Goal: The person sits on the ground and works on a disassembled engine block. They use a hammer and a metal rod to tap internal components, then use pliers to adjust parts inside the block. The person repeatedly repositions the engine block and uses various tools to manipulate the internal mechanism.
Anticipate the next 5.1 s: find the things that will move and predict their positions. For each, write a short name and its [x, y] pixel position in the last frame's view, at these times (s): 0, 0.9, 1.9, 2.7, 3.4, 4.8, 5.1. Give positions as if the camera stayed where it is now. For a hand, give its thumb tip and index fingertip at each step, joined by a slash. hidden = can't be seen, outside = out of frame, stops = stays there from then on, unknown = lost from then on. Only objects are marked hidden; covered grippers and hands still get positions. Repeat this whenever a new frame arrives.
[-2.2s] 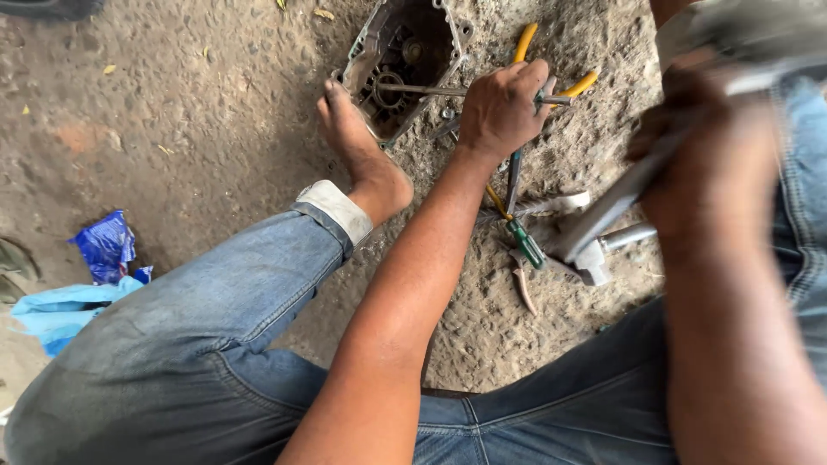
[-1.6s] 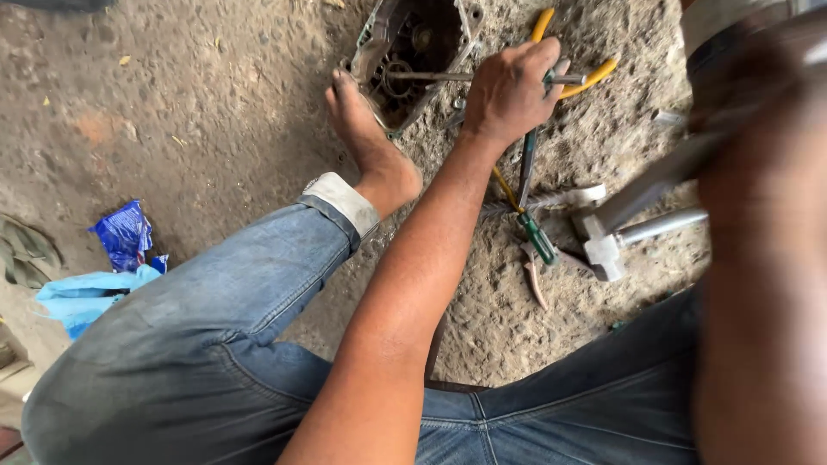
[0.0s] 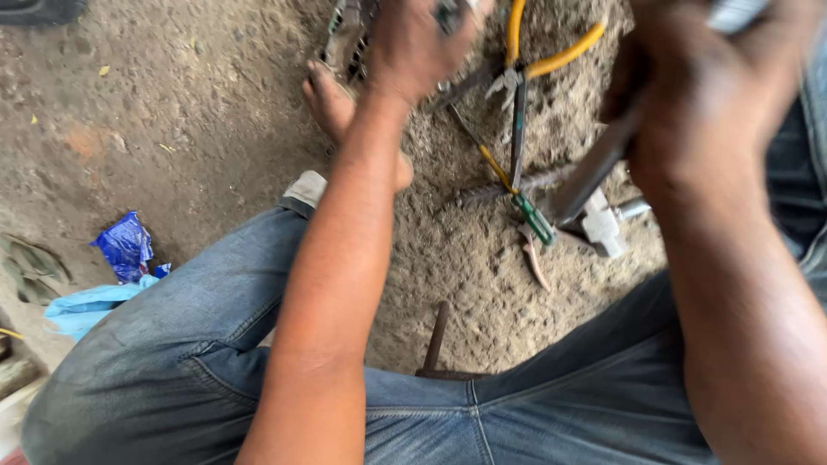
metal-handled hammer with dark head: [653, 101] [658, 86] [657, 92] [643, 101] [707, 98] [661, 114] [666, 119]
long green-handled screwdriver: [442, 18] [475, 67] [456, 67] [448, 60] [438, 60] [484, 60] [524, 57]
left hand: [468, 1]/[457, 8] [547, 65]/[534, 64] [543, 51]/[524, 48] [525, 42]/[512, 28] [512, 42]/[498, 36] [562, 35]/[551, 25] [608, 42]/[612, 24]
right hand: [634, 34]/[634, 43] outside/[666, 4] [658, 9]/[670, 2] [604, 59]/[607, 70] [688, 47]/[648, 74] [668, 25]/[671, 27] [704, 14]/[693, 28]

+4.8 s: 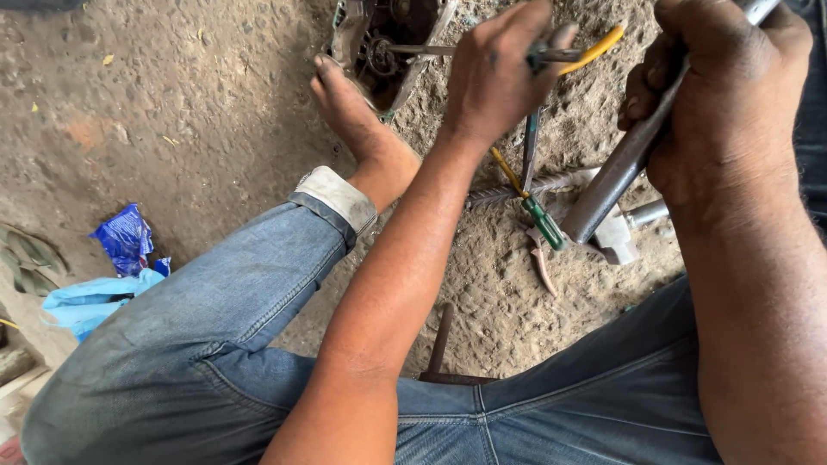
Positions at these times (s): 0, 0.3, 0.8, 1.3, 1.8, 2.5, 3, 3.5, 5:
metal-handled hammer with dark head: [665, 114] [672, 119] [665, 127] [692, 136] [682, 113] [676, 110] [686, 109] [678, 115] [506, 103]
long green-handled screwdriver: [485, 53] [527, 50] [535, 56] [576, 59] [639, 58] [586, 140] [618, 166] hidden [611, 150]
engine block casing: [390, 45] [390, 45] [390, 45] [390, 45] [390, 45] [402, 38] [394, 47] [394, 47] [387, 67]
yellow-handled pliers: [584, 54] [584, 54] [584, 54] [584, 54] [584, 54] [584, 54] [584, 54] [627, 98] [569, 62]
dark chisel with teal paint: [530, 145] [530, 145] [530, 145] [530, 145] [530, 145] [530, 145] [530, 145] [597, 123] hidden
green screwdriver with yellow shaft: [526, 198] [526, 198] [526, 198] [526, 198] [526, 198] [526, 198] [526, 198] [551, 207] [484, 201]
left hand: [566, 28]/[555, 17] [614, 36]/[618, 16] [619, 35]/[621, 13] [632, 40]/outside [636, 90]/outside outside/[440, 1] [545, 127]/[513, 58] [584, 141]/[589, 123] [433, 49]/[401, 1]
right hand: [675, 18]/[679, 20] [715, 6]/[702, 22] [731, 4]/[704, 33] [717, 22]/[708, 41] [679, 12]/outside [620, 99]/[639, 108] [627, 70]/[644, 83] [633, 58]/[642, 76] [467, 121]/[486, 108]

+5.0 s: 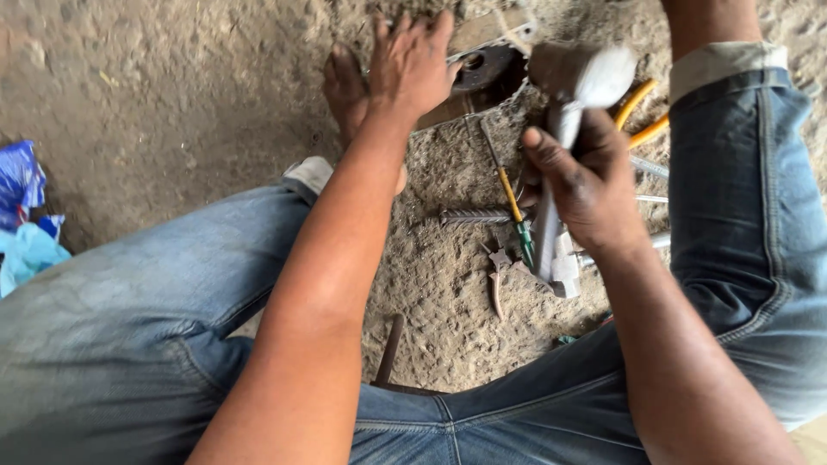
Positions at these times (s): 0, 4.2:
metal-handled hammer with dark head: [566, 136] [538, 159]
left hand: [458, 64]/[445, 10] [440, 50]/[441, 30]
right hand: [530, 141]/[539, 135] [519, 155]/[525, 163]

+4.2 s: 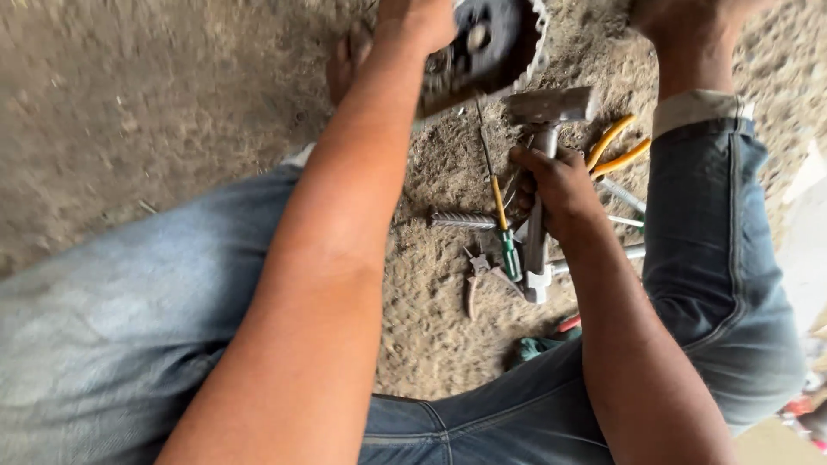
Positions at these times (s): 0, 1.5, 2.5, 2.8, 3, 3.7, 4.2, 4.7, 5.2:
metal-handled hammer with dark head: [543, 161] [549, 143] [510, 183] stops
engine block casing: [481, 45] [467, 50] [466, 68] [464, 70] [464, 63] [473, 59] [475, 61] [479, 71] [469, 35]
yellow-handled pliers: [612, 151] [612, 151] [573, 128] [662, 78] [516, 180] [456, 212] [559, 132] [619, 168] [701, 124]
left hand: [438, 25]/[441, 2] [467, 135]/[475, 92] [418, 45]/[418, 24] [418, 19]/[411, 33] [417, 5]/outside [424, 9]/[420, 10] [410, 26]/[433, 13] [493, 90]/[483, 80] [478, 72]/[482, 70]
right hand: [518, 153]/[521, 162] [533, 138]/[542, 148] [580, 127]/[584, 151] [595, 155]/[590, 142] [485, 186]/[485, 163] [448, 211]/[444, 204] [530, 144]/[531, 157] [591, 186]/[604, 182] [671, 129]/[683, 121]

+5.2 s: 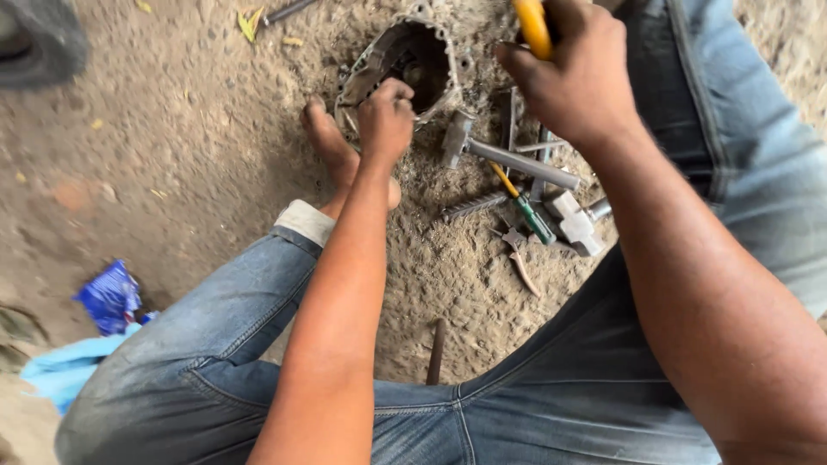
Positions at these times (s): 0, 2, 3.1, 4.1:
yellow-handled pliers: [532, 23] hidden [567, 17] [551, 20]
left hand: [403, 97]/[407, 93] [418, 102]/[404, 100] [403, 115]/[393, 117] [418, 94]/[403, 108]

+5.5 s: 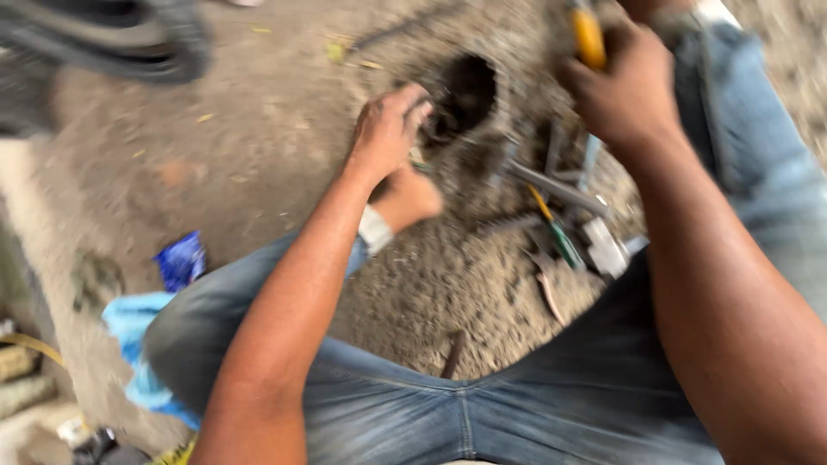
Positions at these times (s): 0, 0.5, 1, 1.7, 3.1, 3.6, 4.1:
yellow-handled pliers: [588, 35] hidden hidden [603, 76] [607, 76] [564, 80] [439, 164]
small dark engine part: [420, 110] [234, 213] [201, 237] [171, 260] [232, 171] hidden hidden
left hand: [430, 106]/[424, 100] [257, 233]/[218, 218] outside [187, 256]/[170, 247] [249, 179]/[241, 166] [241, 132]/[229, 122] [267, 115]/[258, 118]
right hand: [564, 67]/[585, 47] [430, 148]/[439, 133] [462, 154]/[466, 140] [578, 114]/[591, 109] [584, 111]/[602, 103] [550, 102]/[559, 100] [445, 174]/[447, 182]

